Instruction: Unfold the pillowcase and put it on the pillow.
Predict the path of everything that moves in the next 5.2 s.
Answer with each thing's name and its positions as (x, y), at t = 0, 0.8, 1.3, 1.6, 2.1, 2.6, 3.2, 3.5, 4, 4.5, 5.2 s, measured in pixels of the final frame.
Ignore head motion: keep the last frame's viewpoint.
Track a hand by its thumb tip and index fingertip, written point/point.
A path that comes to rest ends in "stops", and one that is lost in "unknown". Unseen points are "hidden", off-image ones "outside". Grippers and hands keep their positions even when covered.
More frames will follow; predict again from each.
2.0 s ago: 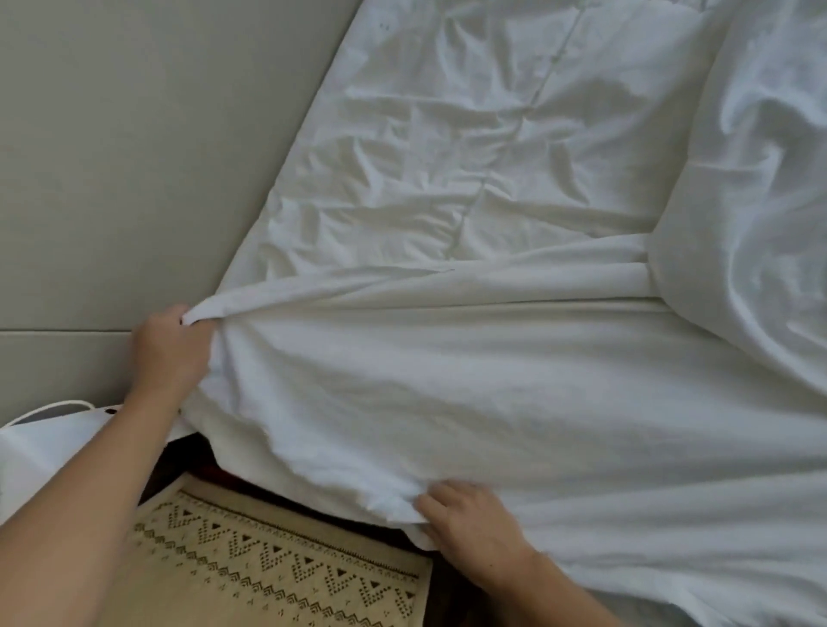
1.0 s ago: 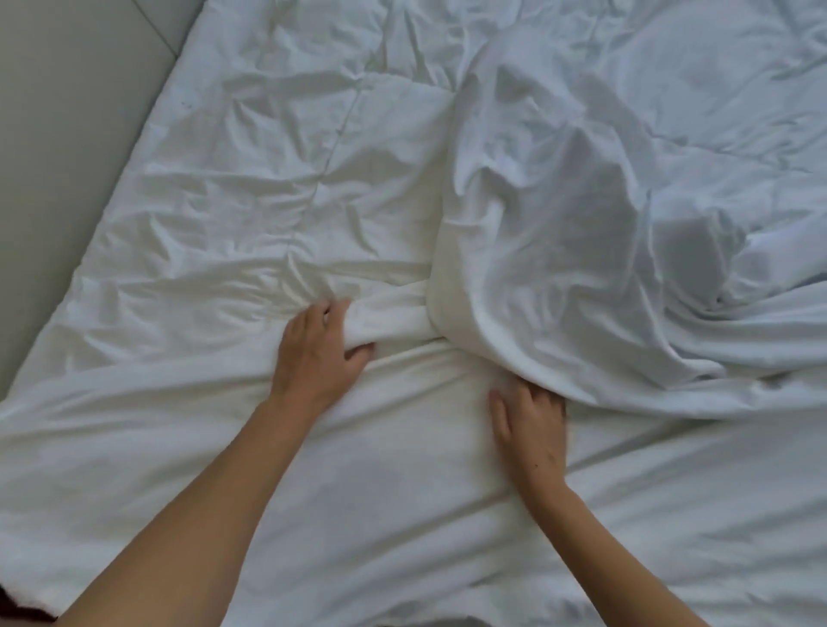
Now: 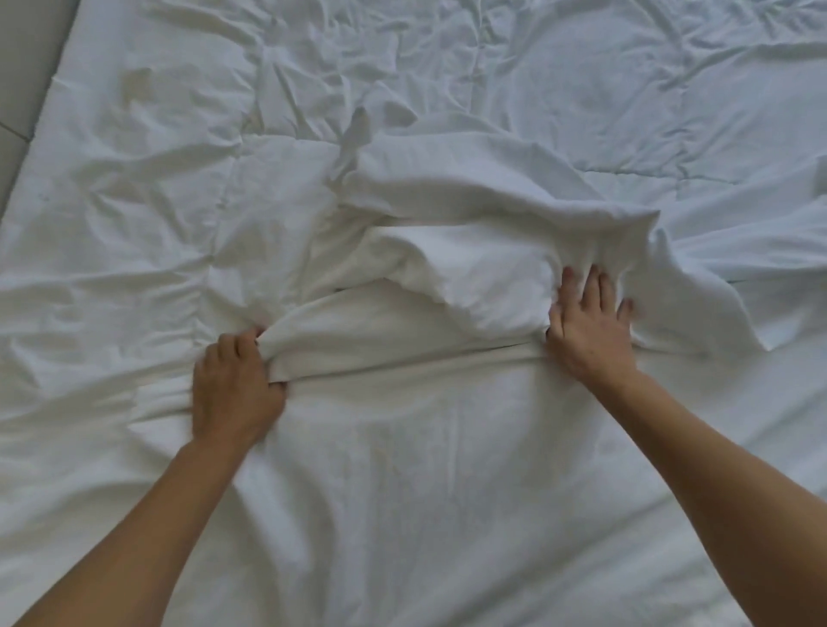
white bed sheet: (478, 362) (474, 309) (489, 242) (419, 108) (502, 96) (450, 167) (403, 143) (411, 179) (354, 235) (292, 271) (270, 289)
left hand: (266, 387)/(248, 346) (319, 273)/(312, 268) (396, 144)/(388, 137) outside (229, 206)/(226, 241) (283, 260)/(256, 247) (135, 221)/(136, 225) (146, 235)/(140, 235) (99, 264)/(67, 283) (114, 466)/(140, 461) outside
right hand: (558, 308)/(572, 277) (523, 131)/(543, 113) (492, 115)/(498, 110) outside (466, 164)/(462, 139) (277, 100)/(223, 69) outside (264, 130)/(264, 83) (127, 201)/(46, 197) (102, 269)/(102, 272) outside

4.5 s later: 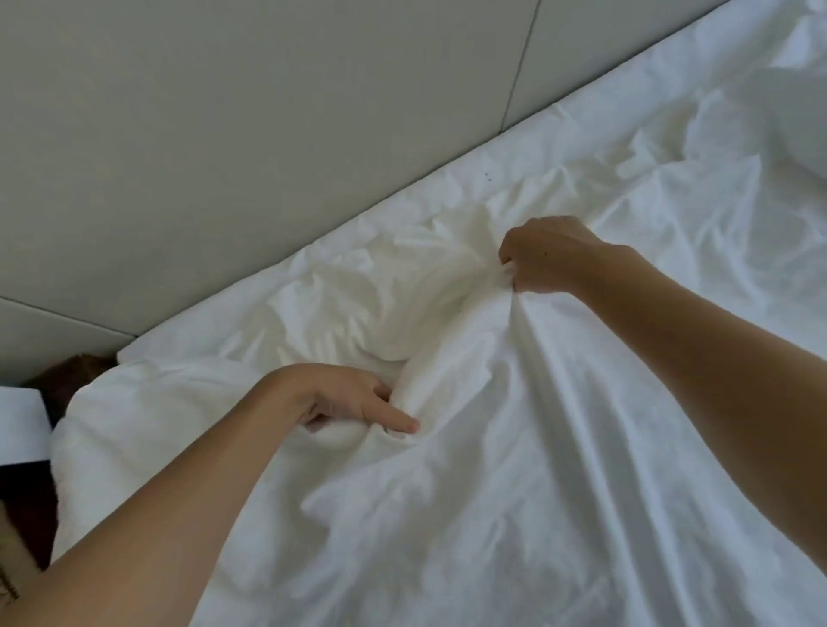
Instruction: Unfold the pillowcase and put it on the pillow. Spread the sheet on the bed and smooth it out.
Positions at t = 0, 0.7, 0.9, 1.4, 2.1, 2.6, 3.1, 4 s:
white bed sheet: (594, 375) (540, 359) (635, 363) (557, 382) (556, 418) (661, 490) outside hidden
left hand: (421, 438)/(411, 435) (293, 220)/(293, 203) (331, 257)/(338, 239) (227, 325)/(222, 352) (351, 385)/(355, 345) (397, 485)/(374, 428) outside unknown
right hand: (515, 273)/(517, 276) (529, 152)/(535, 113) (483, 237)/(491, 178) (378, 486)/(392, 442) (307, 477)/(324, 426) outside/(633, 622) outside unknown

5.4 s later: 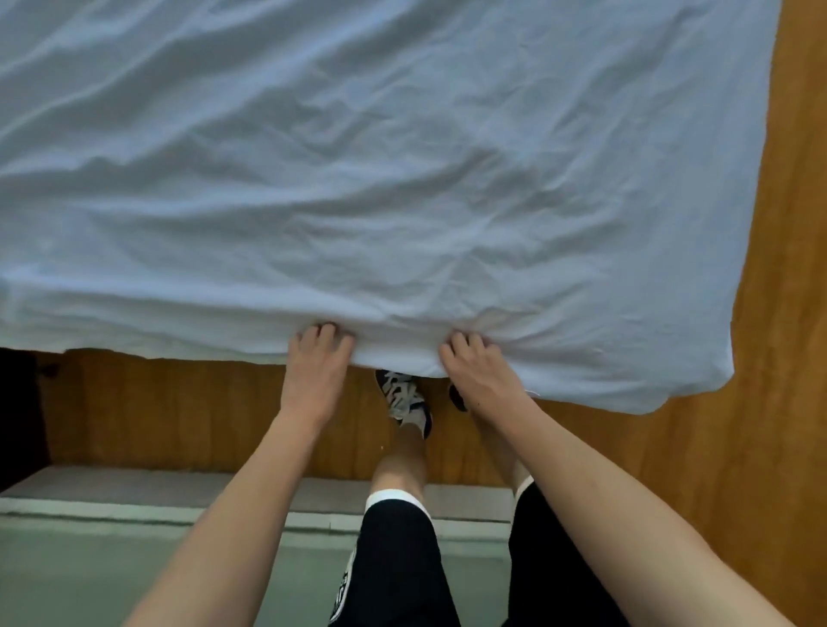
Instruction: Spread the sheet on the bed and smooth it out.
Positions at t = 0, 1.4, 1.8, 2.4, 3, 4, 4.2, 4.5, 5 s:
white bed sheet: (349, 155) outside stops
left hand: (319, 379)/(333, 350) (580, 542)/(558, 516) outside outside outside unknown
right hand: (477, 379)/(466, 364) (784, 591)/(757, 554) outside outside outside unknown

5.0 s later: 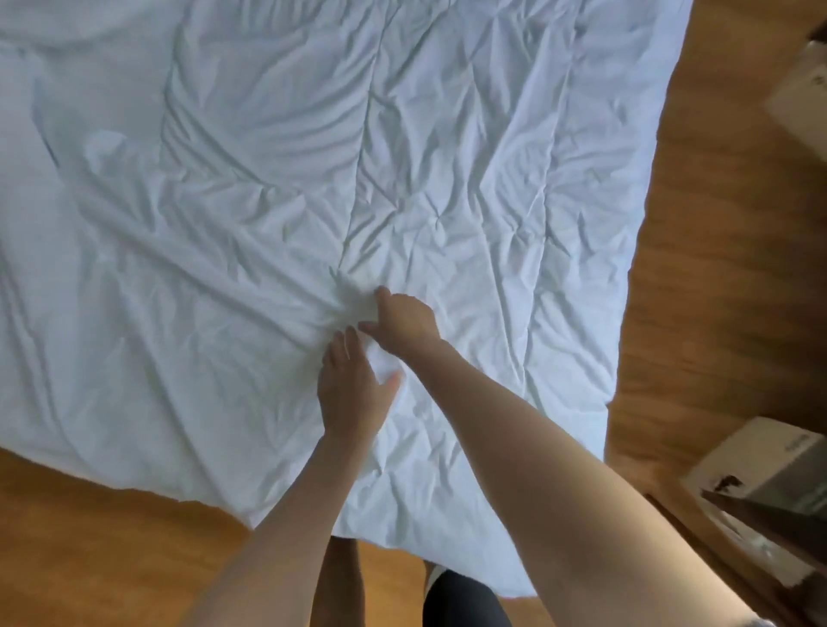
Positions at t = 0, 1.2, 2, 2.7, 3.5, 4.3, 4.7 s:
white bed sheet: (116, 271) hidden hidden hidden (139, 56) stops
left hand: (392, 379)/(355, 344) outside outside outside outside outside outside
right hand: (362, 318)/(384, 299) outside outside/(618, 600) outside outside outside outside

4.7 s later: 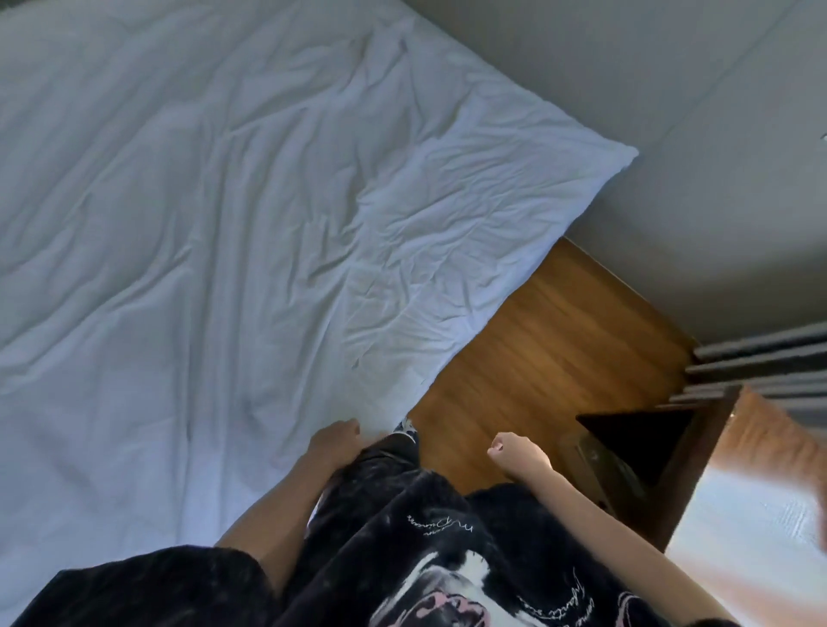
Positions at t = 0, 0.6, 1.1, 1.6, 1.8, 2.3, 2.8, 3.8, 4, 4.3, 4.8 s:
white bed sheet: (181, 194) (181, 194) (181, 194) (181, 194) (210, 183) (211, 188) (219, 193) (273, 175) (277, 172) (275, 168) (281, 158)
left hand: (359, 434)/(355, 428) (376, 296)/(371, 299) (418, 260)/(410, 264) (284, 210)/(268, 219) (280, 213)/(258, 218) (275, 213)/(253, 219) (275, 210)/(254, 213) (289, 202)/(288, 199) (297, 178)/(291, 188) (309, 193)/(306, 208) (342, 205)/(319, 193)
right hand: (494, 447)/(493, 449) (461, 252)/(461, 260) (440, 182)/(441, 188) (314, 182)/(306, 171) (293, 177)/(291, 159) (265, 158)/(257, 143) (261, 124)/(274, 130) (346, 162)/(351, 162) (359, 169)/(361, 167) (348, 178)/(348, 168) (362, 153)/(366, 151)

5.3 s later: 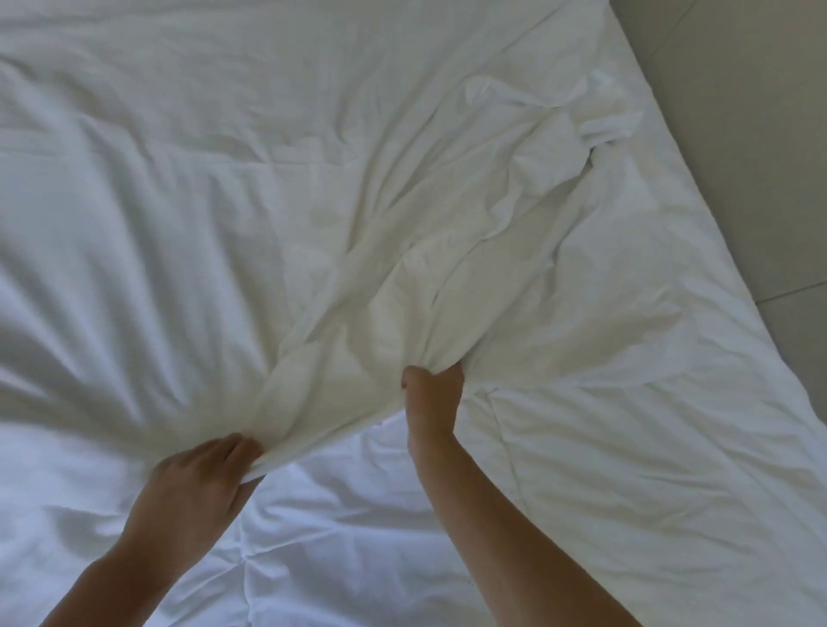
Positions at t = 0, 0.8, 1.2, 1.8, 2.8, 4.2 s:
white bed sheet: (297, 233) (335, 248) (335, 248) (351, 239) (428, 329) (557, 476)
left hand: (267, 452)/(249, 456) (422, 522)/(394, 477) (424, 499)/(417, 525) (413, 408)/(421, 374) outside outside
right hand: (408, 380)/(420, 356) (613, 437)/(649, 424) (665, 442)/(674, 474) (669, 463)/(667, 464) outside/(752, 583) outside

